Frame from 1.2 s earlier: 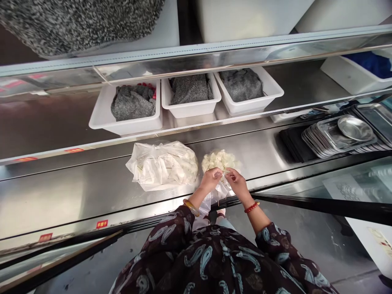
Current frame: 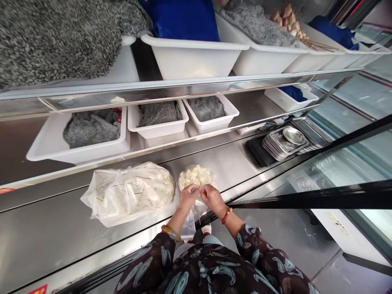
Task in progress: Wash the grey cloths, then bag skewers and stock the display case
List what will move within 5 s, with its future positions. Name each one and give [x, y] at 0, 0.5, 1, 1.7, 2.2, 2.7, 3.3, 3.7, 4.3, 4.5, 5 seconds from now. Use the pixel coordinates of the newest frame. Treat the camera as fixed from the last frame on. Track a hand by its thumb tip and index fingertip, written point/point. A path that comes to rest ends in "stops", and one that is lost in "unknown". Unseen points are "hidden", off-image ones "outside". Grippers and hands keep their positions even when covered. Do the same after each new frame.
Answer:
small clear plastic bag of skewers: [195, 189] [196, 189] [197, 191] [199, 192] [197, 195] [197, 192] [198, 194] [200, 197] [198, 202] [192, 212] [192, 208]
left hand: [197, 191]/[200, 191] [197, 190]/[199, 191] [198, 190]/[200, 191] [202, 193]/[204, 195] [201, 191]/[203, 193] [203, 193]/[205, 192] [203, 186]/[205, 188] [205, 182]/[205, 184] [204, 184]/[203, 189] [203, 191]/[201, 197] [192, 185]/[191, 193]
right hand: [203, 192]/[202, 195] [205, 193]/[203, 196] [203, 191]/[200, 191] [206, 193]/[203, 191] [207, 195]/[205, 193] [207, 194]/[204, 193] [207, 189]/[207, 191] [212, 182]/[210, 184] [211, 187]/[207, 190] [208, 194]/[207, 198] [208, 188]/[205, 191]

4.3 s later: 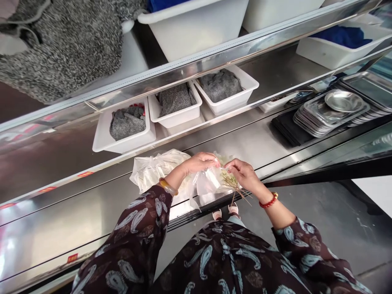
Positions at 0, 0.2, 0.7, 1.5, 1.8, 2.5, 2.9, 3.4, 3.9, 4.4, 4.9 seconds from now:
small clear plastic bag of skewers: [216, 180] [212, 188] [213, 186] [212, 185] [213, 187] [211, 186] [206, 190] [205, 192] [205, 190] stops
left hand: [221, 163]/[221, 169] [220, 170]/[219, 175] [210, 165]/[210, 173] [204, 162]/[205, 171] [214, 170]/[214, 180] [214, 190]/[217, 194] [205, 192]/[210, 195] [201, 184]/[206, 180] [206, 189]/[209, 185] [201, 189]/[202, 191] [211, 197]/[212, 204]
right hand: [228, 166]/[225, 169] [226, 173]/[226, 176] [227, 168]/[224, 171] [225, 186]/[228, 189] [218, 186]/[222, 191] [224, 194]/[219, 192] [226, 181]/[221, 175] [207, 185]/[203, 188] [210, 180]/[206, 183] [212, 185]/[210, 189] [218, 183]/[218, 188]

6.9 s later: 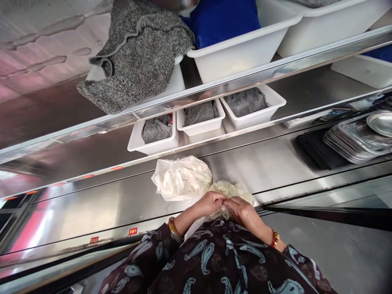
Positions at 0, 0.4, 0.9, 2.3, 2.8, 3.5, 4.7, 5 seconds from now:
right hand: [226, 207]/[223, 208] [228, 206]/[223, 208] [228, 202]/[230, 205] [230, 190]/[226, 196] [226, 191]/[230, 200] [224, 189]/[222, 194] [249, 194]/[241, 203] [247, 191]/[243, 193]

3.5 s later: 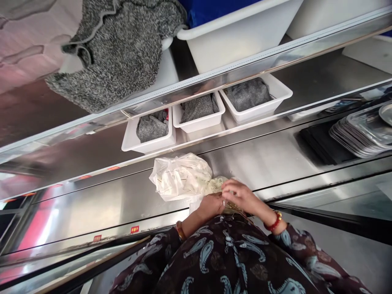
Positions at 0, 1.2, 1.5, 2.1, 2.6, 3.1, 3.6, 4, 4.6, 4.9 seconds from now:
small clear plastic bag of skewers: [220, 198] [227, 197] [227, 198] [218, 207] [221, 214] [223, 207] [219, 208] [218, 205] stops
left hand: [227, 200]/[226, 202] [224, 193]/[221, 201] [224, 194]/[221, 201] [221, 196]/[215, 204] [220, 191]/[217, 199] [223, 196]/[223, 202] [222, 190]/[223, 193] [215, 191]/[216, 196] stops
right hand: [224, 190]/[223, 194] [250, 193]/[242, 201] [248, 190]/[243, 191] [222, 201]/[225, 205] [226, 203]/[226, 211] [218, 193]/[222, 198] [218, 193]/[221, 198] [217, 188]/[219, 195] [218, 192]/[221, 184] [219, 193]/[219, 195]

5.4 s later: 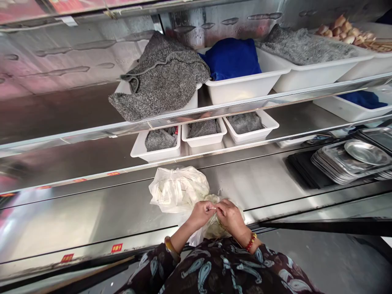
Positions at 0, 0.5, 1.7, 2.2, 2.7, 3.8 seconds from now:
left hand: [215, 210]/[214, 214] [215, 210]/[218, 210] [217, 214]/[219, 216] [219, 210]/[220, 210] stops
right hand: [219, 209]/[214, 211] [219, 211]/[218, 205] [224, 211]/[221, 207] [222, 213]/[221, 214] [221, 213]/[222, 216] [223, 211]/[226, 215]

